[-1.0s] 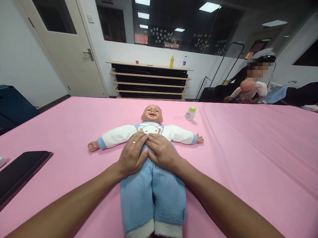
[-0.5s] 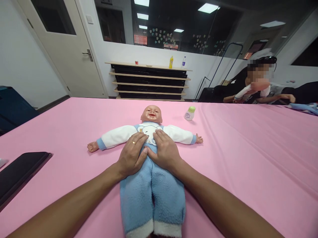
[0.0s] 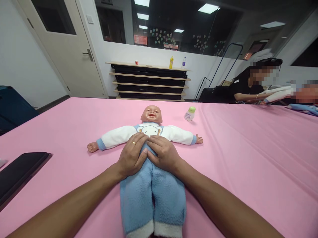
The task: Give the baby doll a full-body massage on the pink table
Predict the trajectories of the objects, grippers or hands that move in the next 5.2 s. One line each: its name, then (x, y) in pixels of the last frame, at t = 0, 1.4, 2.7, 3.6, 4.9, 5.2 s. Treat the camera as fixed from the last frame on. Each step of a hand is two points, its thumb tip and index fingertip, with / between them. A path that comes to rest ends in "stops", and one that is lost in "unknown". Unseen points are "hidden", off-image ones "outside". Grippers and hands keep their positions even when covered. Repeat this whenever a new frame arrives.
left hand: (146, 149)/(151, 138) (146, 146)/(148, 136) (146, 145)/(147, 131) stops
right hand: (147, 151)/(145, 143) (146, 150)/(144, 140) (146, 149)/(146, 135) (146, 151)/(142, 138) (147, 148)/(151, 135) (148, 148)/(149, 146)

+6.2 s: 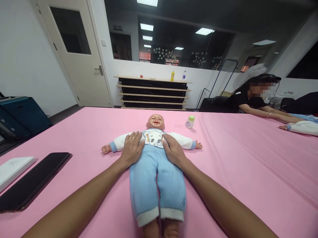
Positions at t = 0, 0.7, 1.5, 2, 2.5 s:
left hand: (144, 141)/(144, 133) (111, 150)/(112, 149) (133, 124)/(135, 121) (145, 123)/(152, 124) (113, 134)/(112, 135)

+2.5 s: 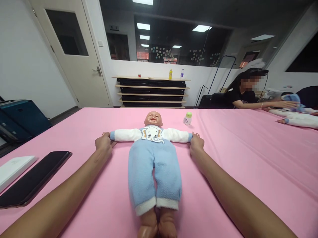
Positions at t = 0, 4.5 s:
left hand: (111, 133)/(110, 133) (115, 121)/(114, 121)

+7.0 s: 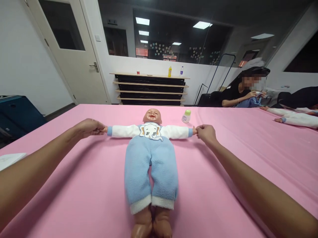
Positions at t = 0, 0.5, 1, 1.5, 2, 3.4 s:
left hand: (107, 128)/(107, 127) (157, 121)/(157, 120) (107, 124)/(108, 122) (131, 110)/(130, 110) (144, 110)/(143, 109) (137, 105)/(135, 104)
right hand: (198, 128)/(195, 130) (141, 135)/(140, 137) (195, 123)/(193, 128) unknown

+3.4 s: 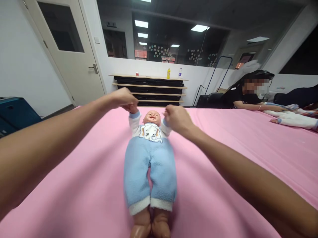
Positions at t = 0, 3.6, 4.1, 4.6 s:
left hand: (136, 107)/(134, 106) (127, 160)/(129, 153) (122, 162)/(123, 157) unknown
right hand: (166, 116)/(166, 117) (173, 117)/(174, 117) (176, 116)/(177, 119) (189, 128)/(190, 130)

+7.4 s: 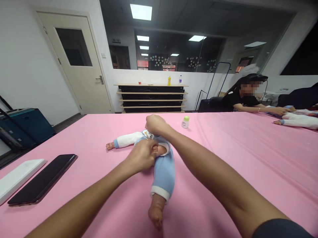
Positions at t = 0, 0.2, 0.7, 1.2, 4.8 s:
left hand: (153, 150)/(154, 154) (151, 151)/(151, 156) (109, 192)/(111, 186) (159, 152)/(158, 156) (165, 148)/(165, 152)
right hand: (151, 128)/(151, 125) (153, 127)/(154, 126) (191, 136)/(192, 138) (152, 129)/(150, 128) unknown

